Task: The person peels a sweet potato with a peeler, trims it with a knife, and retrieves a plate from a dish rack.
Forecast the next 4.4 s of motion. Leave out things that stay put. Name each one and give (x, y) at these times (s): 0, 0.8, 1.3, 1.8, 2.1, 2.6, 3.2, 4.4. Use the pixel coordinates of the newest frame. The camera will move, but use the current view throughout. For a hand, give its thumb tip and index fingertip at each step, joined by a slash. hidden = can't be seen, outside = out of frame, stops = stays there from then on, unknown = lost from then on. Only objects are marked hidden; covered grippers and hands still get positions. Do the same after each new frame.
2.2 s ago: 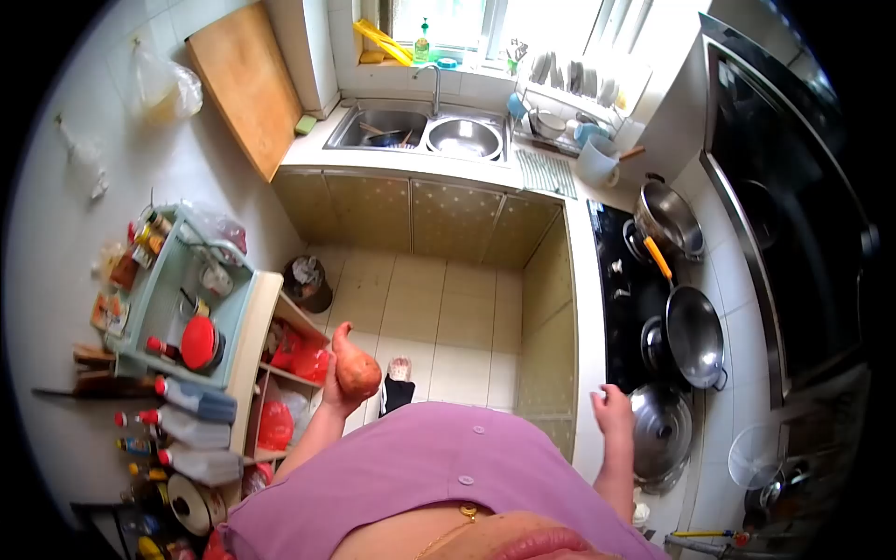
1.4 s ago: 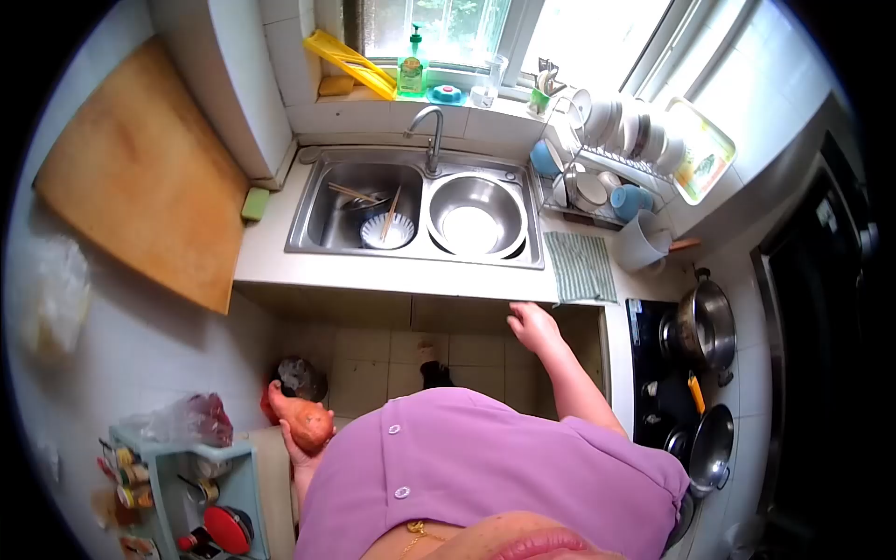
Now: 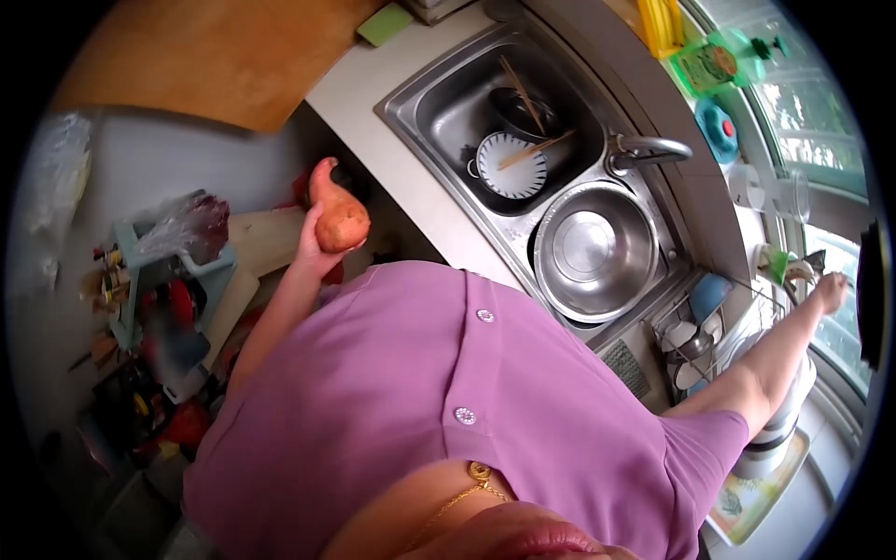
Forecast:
sweet potato: (340, 217) (365, 191) (323, 147) (307, 129) (311, 129) (317, 119) stops
metal peeler: (805, 277) (490, 217) (365, 162) (310, 128) (333, 106) (374, 106) (353, 98) (323, 102)
left hand: (315, 203)/(345, 202) (344, 175)/(369, 174) (306, 129)/(336, 131) (287, 109)/(324, 112) (295, 111)/(327, 113) (296, 100)/(333, 104) (293, 101)/(328, 105) (290, 104)/(322, 107)
right hand: (838, 271)/(839, 275) (502, 190)/(493, 188) (362, 165)/(365, 150) (332, 143)/(307, 116) (346, 119)/(334, 98) (374, 114)/(378, 100) (357, 110)/(359, 92) (334, 119)/(326, 96)

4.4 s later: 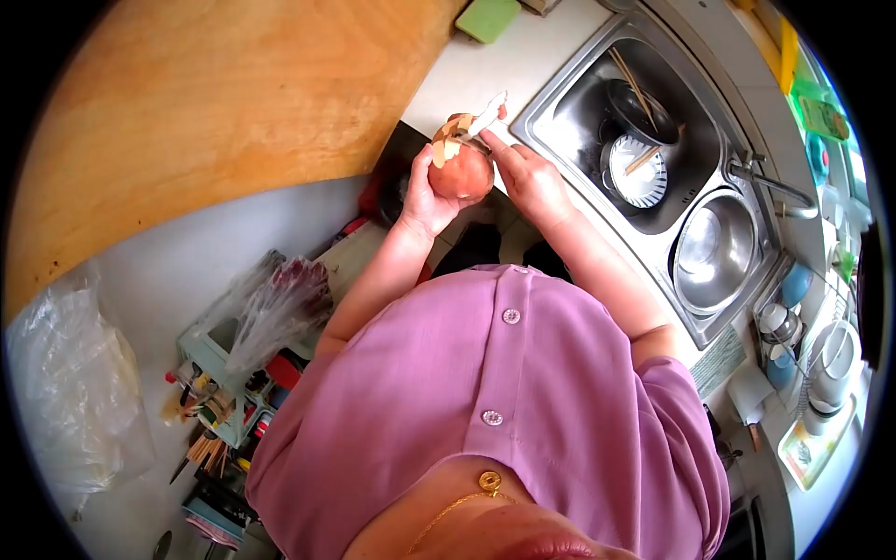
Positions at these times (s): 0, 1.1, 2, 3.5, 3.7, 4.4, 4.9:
metal peeler: (479, 141) (504, 129) (496, 133) (504, 131) (507, 114) (537, 130) (529, 127)
left hand: (426, 146)/(459, 139) (426, 145)/(468, 138) (460, 189)/(454, 147) (480, 172)/(465, 141) (481, 175)/(469, 142) (434, 135)/(473, 132) (446, 167)/(482, 155)
right hand: (500, 165)/(485, 134) (514, 150)/(509, 118) (520, 149)/(507, 120) (520, 146)/(508, 117) (526, 130)/(513, 104) (540, 144)/(540, 114) (535, 142)/(528, 116)

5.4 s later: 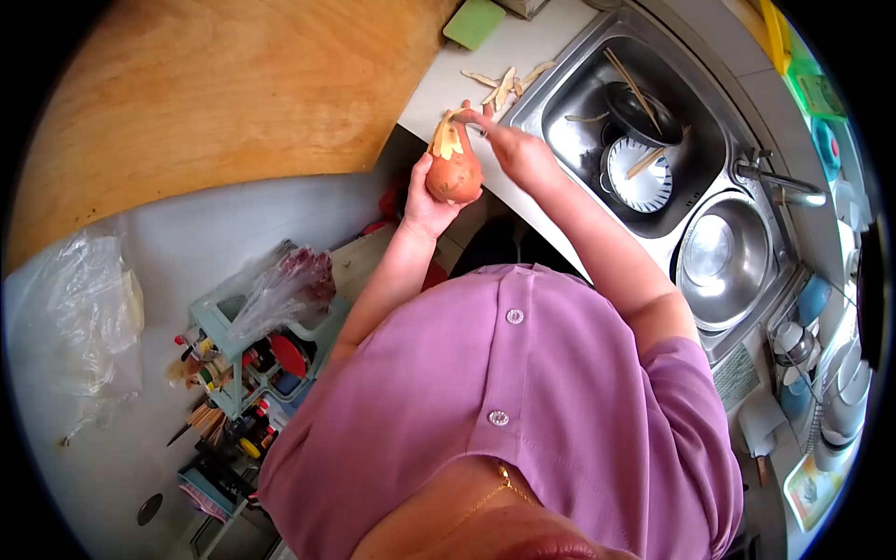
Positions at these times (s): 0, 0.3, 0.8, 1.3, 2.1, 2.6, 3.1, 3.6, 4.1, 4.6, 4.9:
sweet potato: (452, 162) (444, 156) (441, 147) (442, 141) (446, 143) (450, 149) (449, 127) (439, 138) (438, 142) (426, 149) (422, 145)
metal peeler: (469, 120) (504, 114) (509, 110) (464, 124) (481, 109) (501, 90) (501, 153) (509, 102) (437, 144) (431, 134) (489, 119)
left hand: (423, 155)/(456, 144) (413, 150)/(446, 142) (412, 140)/(447, 130) (415, 127)/(448, 127) (425, 130)/(451, 130) (425, 133)/(454, 138) (459, 152)/(423, 100) (414, 120)/(457, 116) (404, 121)/(449, 116) (392, 129)/(435, 121) (385, 130)/(431, 127)
right hand: (496, 138)/(481, 110) (514, 132)/(510, 107) (512, 123)/(510, 99) (486, 143)/(466, 109) (486, 125)/(478, 99) (519, 107)/(512, 82) (502, 113)/(483, 133) (501, 112)/(501, 115) (467, 165)/(435, 133) (454, 153)/(432, 119) (501, 137)/(490, 109)

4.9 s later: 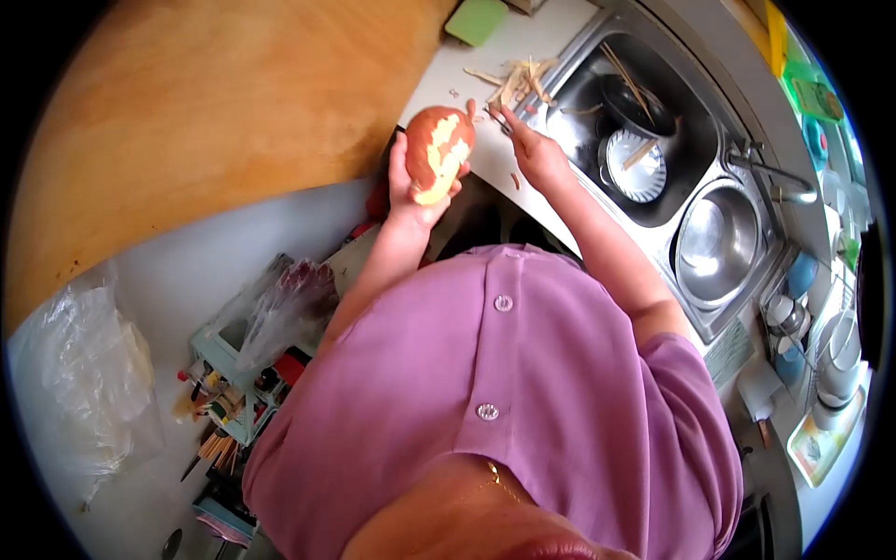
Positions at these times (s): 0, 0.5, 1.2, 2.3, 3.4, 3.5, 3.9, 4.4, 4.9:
sweet potato: (438, 151) (451, 149) (447, 154) (455, 154) (460, 148) (457, 147) (464, 165) (462, 165) (468, 149)
metal peeler: (503, 122) (461, 135) (505, 114) (504, 115) (522, 112) (524, 118) (492, 107) (493, 118) (504, 120)
left hand: (397, 136)/(447, 131) (424, 126)/(462, 115) (410, 137)/(455, 128) (419, 134)/(471, 128) (416, 110)/(472, 108) (407, 113)/(470, 110) (426, 127)/(477, 118) (424, 126)/(487, 127) (428, 112)/(479, 112)
right hand: (516, 140)/(503, 110) (496, 154)/(467, 122) (516, 139)/(498, 106) (517, 136)/(509, 101) (523, 128)/(520, 107) (529, 135)/(521, 105) (518, 130)/(497, 99) (513, 137)/(502, 107) (508, 136)/(504, 108)

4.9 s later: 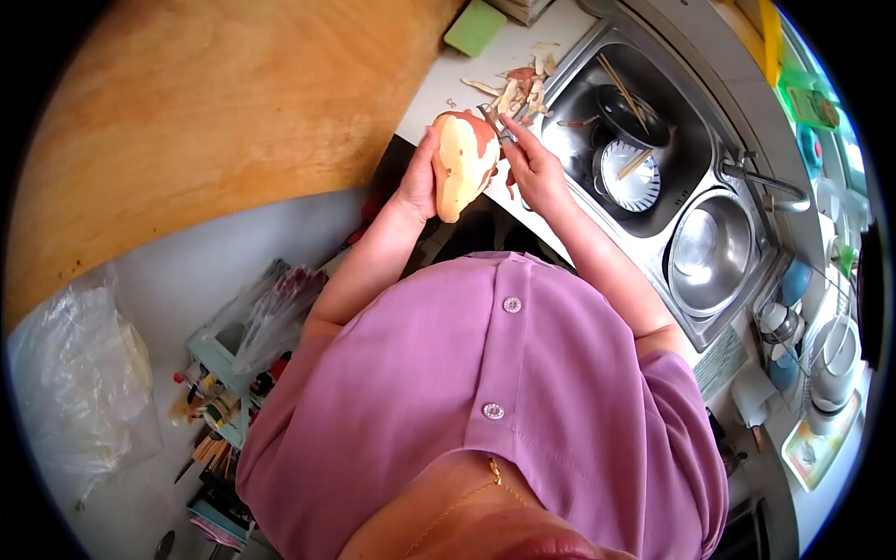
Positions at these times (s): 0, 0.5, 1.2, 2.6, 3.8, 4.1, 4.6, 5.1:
metal peeler: (500, 132) (512, 127) (508, 116) (498, 121) (479, 127) (481, 147) (488, 141) (515, 123)
left hand: (426, 122)/(476, 123) (428, 134)/(481, 133) (406, 120)/(465, 122) (430, 135)/(479, 139) (425, 133)/(476, 137) (430, 130)/(470, 129) (415, 137)/(468, 137) (418, 130)/(480, 131)
right hand: (504, 148)/(500, 120) (521, 137)/(511, 114) (517, 136)/(512, 110) (519, 143)/(508, 111) (516, 155)/(491, 122) (507, 167)/(489, 137) (508, 167)/(497, 135) (527, 150)/(519, 117)

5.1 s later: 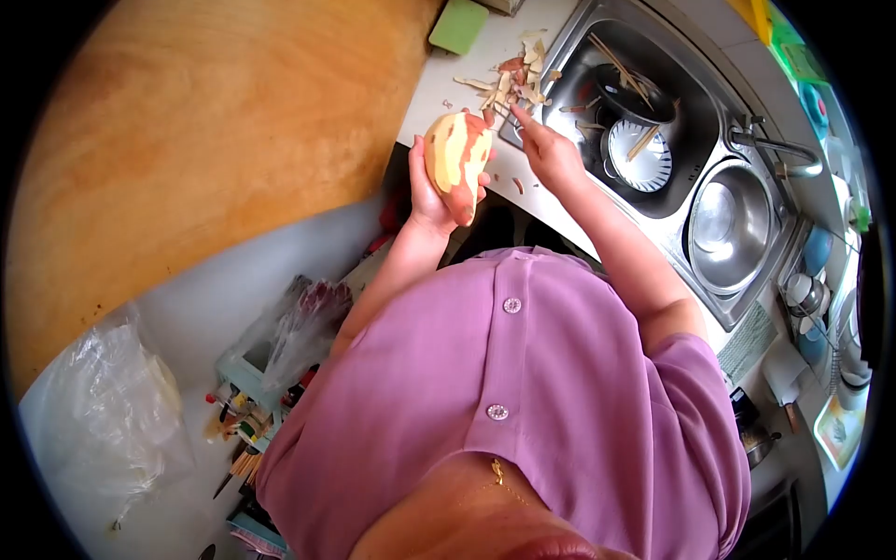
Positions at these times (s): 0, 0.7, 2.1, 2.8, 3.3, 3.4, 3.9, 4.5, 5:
sweet potato: (458, 161) (466, 159) (457, 136) (450, 122) (453, 124) (453, 124) (469, 111) (471, 127) (478, 128)
metal peeler: (511, 116) (480, 125) (494, 101) (514, 95) (509, 91) (490, 88) (526, 88) (493, 107) (524, 98)
left hand: (412, 137)/(475, 129) (425, 129)/(472, 128) (441, 123)/(466, 104) (405, 113)/(460, 90) (397, 104)/(470, 90) (399, 100)/(473, 90) (481, 141)/(463, 79) (484, 164)/(459, 97) (483, 159)/(467, 98)
right hand: (527, 142)/(513, 110) (518, 146)/(494, 115) (511, 125)/(498, 92) (526, 119)/(519, 90) (523, 112)/(514, 83) (511, 115)/(499, 82) (545, 111)/(535, 75) (528, 128)/(502, 97) (547, 117)/(529, 90)

